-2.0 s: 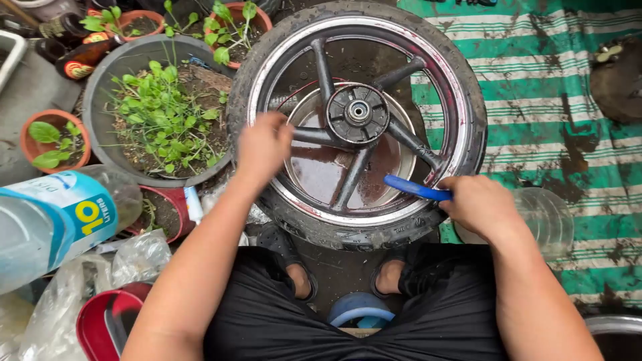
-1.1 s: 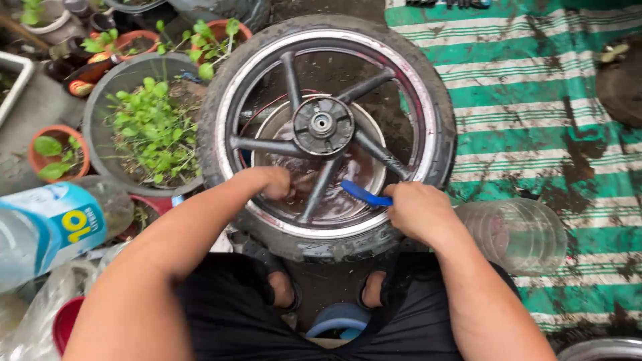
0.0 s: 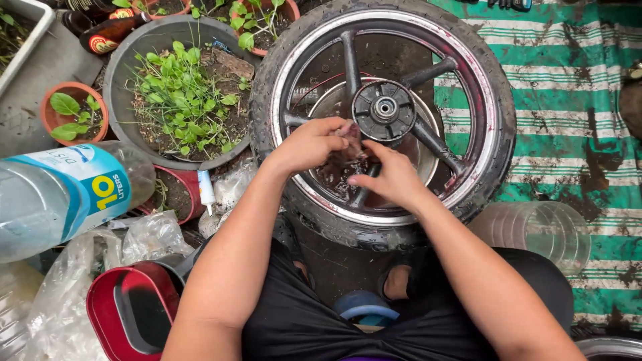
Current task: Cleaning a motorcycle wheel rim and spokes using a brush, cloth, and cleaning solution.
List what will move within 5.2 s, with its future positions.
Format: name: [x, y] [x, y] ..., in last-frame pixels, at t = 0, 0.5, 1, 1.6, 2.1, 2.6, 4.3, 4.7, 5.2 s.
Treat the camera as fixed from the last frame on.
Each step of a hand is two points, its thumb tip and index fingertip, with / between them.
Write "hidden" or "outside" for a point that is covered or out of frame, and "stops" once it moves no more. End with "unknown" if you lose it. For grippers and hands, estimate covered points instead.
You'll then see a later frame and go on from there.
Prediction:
stained brown cloth: [346, 145] [327, 163] [301, 108] [291, 120] [313, 101] [283, 92] outside [358, 38] [406, 62]
left hand: [356, 147]/[360, 143] [261, 114]/[255, 99] [246, 120]/[240, 92] [255, 120]/[250, 92] [256, 125]/[250, 91] [262, 121]/[257, 99] [281, 120]/[260, 93] [286, 124]/[262, 95] [289, 122]/[262, 95]
right hand: [356, 179]/[365, 145] [331, 169]/[330, 147] [309, 64]/[308, 60] [292, 148]/[294, 121] [321, 50]/[334, 34] [288, 113]/[282, 96] [378, 1]/[358, 4] [365, 43]/[349, 38] [392, 29]/[380, 23]

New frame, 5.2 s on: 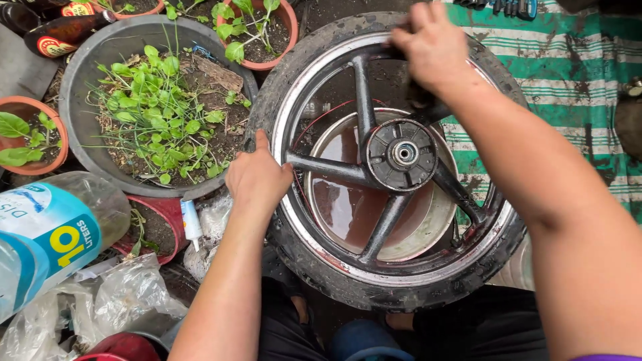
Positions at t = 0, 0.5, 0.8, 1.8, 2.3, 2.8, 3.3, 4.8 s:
stained brown cloth: [419, 88] [451, 99] [462, 95] [362, 40] [480, 111] [476, 134] [391, 76] [416, 251]
left hand: [290, 163]/[257, 129] [279, 159]/[257, 130] [283, 161]/[258, 130] [286, 161]/[257, 127] [284, 158]/[250, 132] [283, 160]/[253, 134] [260, 169]/[261, 134] [254, 186]/[254, 137]
right hand: [406, 51]/[391, 42] [479, 94]/[477, 95] [554, 81]/[539, 78] [373, 76]/[356, 63] [483, 131]/[489, 120] [478, 132]/[482, 125] [399, 55]/[389, 47] [457, 267]/[413, 264]

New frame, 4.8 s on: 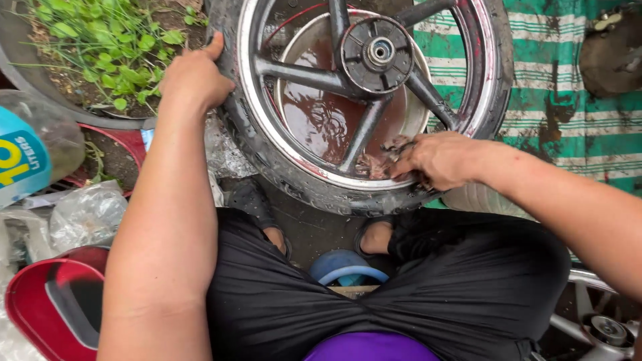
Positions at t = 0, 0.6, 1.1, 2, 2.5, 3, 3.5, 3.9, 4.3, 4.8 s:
stained brown cloth: [393, 160] [360, 174] [414, 134] [370, 124] [347, 119] [360, 107] [330, 152] [332, 120] [342, 123] [325, 155]
left hand: [222, 86]/[218, 30] [230, 81]/[218, 29] [219, 68]/[216, 27] [276, 62]/[252, 29] [326, 126]/[325, 114] [339, 78]/[337, 81] [284, 99]/[296, 68] [309, 126]/[312, 102] [300, 123]/[307, 109] [277, 102]/[282, 94]
right hand: [433, 171]/[390, 175] [381, 178]/[346, 158] [435, 144]/[400, 121] [329, 148]/[322, 143] [369, 94]/[366, 104] [382, 100]/[382, 105] [315, 129]/[313, 132] [337, 97]/[333, 107] [352, 122]/[339, 107] [339, 206]/[330, 173]

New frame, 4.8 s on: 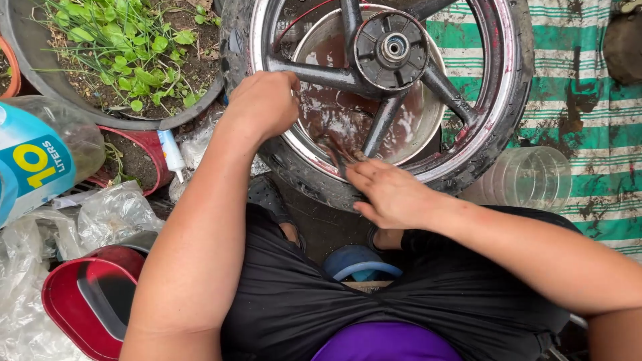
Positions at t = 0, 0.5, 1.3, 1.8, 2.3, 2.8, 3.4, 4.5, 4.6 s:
stained brown cloth: [339, 153] [351, 153] [372, 156] [358, 146] [395, 152] [399, 93] [374, 83] [362, 109] [360, 111]
left hand: [291, 101]/[296, 93] [332, 153]/[346, 132] [345, 153]/[356, 141] [334, 126]/[339, 129] [372, 144]/[372, 139] [362, 113]/[359, 111] [362, 71]/[331, 70] [381, 91]/[354, 82] [384, 97]/[364, 87]
right hand: [353, 204]/[344, 171] [369, 173]/[359, 173] [405, 190]/[394, 181] [395, 174]/[373, 170] [442, 150]/[427, 155] [417, 124]/[443, 59] [402, 78]/[384, 56] [341, 133]/[343, 119] [338, 136]/[342, 124]

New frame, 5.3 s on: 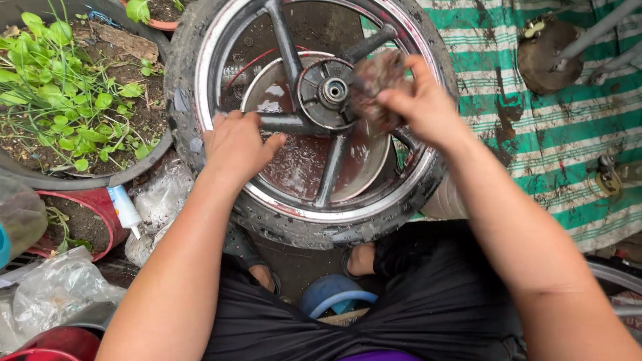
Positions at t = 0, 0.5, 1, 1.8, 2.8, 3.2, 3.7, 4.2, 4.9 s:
stained brown cloth: [378, 88] outside [411, 91] [408, 129] [305, 167] [246, 178] [369, 205] [421, 140] [378, 185]
left hand: [285, 135]/[261, 126] [256, 132]/[235, 106] [253, 137]/[227, 106] [249, 142]/[233, 110] [213, 109]/[210, 84] [198, 126]/[209, 96] [214, 129]/[205, 100] [224, 130]/[206, 99] [229, 132]/[208, 97]
right hand: [378, 96]/[391, 68] outside [418, 94]/[425, 86] [398, 158]/[418, 138] [313, 186]/[300, 157] [271, 195]/[245, 178] [396, 220]/[363, 212] [424, 168]/[428, 157] [387, 208]/[372, 194]

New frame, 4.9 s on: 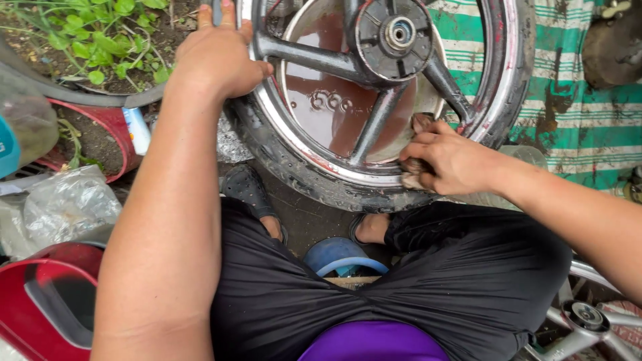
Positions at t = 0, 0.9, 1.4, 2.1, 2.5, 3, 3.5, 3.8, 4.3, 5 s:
blue scrub brush: hidden hidden hidden hidden hidden hidden hidden hidden [418, 144] [442, 98]
stained brown cloth: [417, 153] [286, 49] [375, 127] [397, 85] [310, 68] [304, 60] [309, 44] [312, 54] [339, 121] [337, 124]
left hand: [268, 64]/[247, 18] [228, 58]/[230, 0] [263, 62]/[251, 18] [407, 116]/[383, 53] [297, 84]/[306, 35] [275, 67]/[307, 21] [274, 63]/[315, 14] [277, 68]/[319, 21] [319, 119]/[344, 105] [336, 110]/[336, 94]
right hand: [422, 180]/[409, 162] [275, 79]/[274, 42] [387, 157]/[371, 139] [423, 90]/[413, 59] [399, 126]/[392, 124] [332, 101]/[340, 97] [333, 120]/[339, 112] [337, 127]/[343, 119] [393, 153]/[394, 136] [466, 114]/[465, 101]

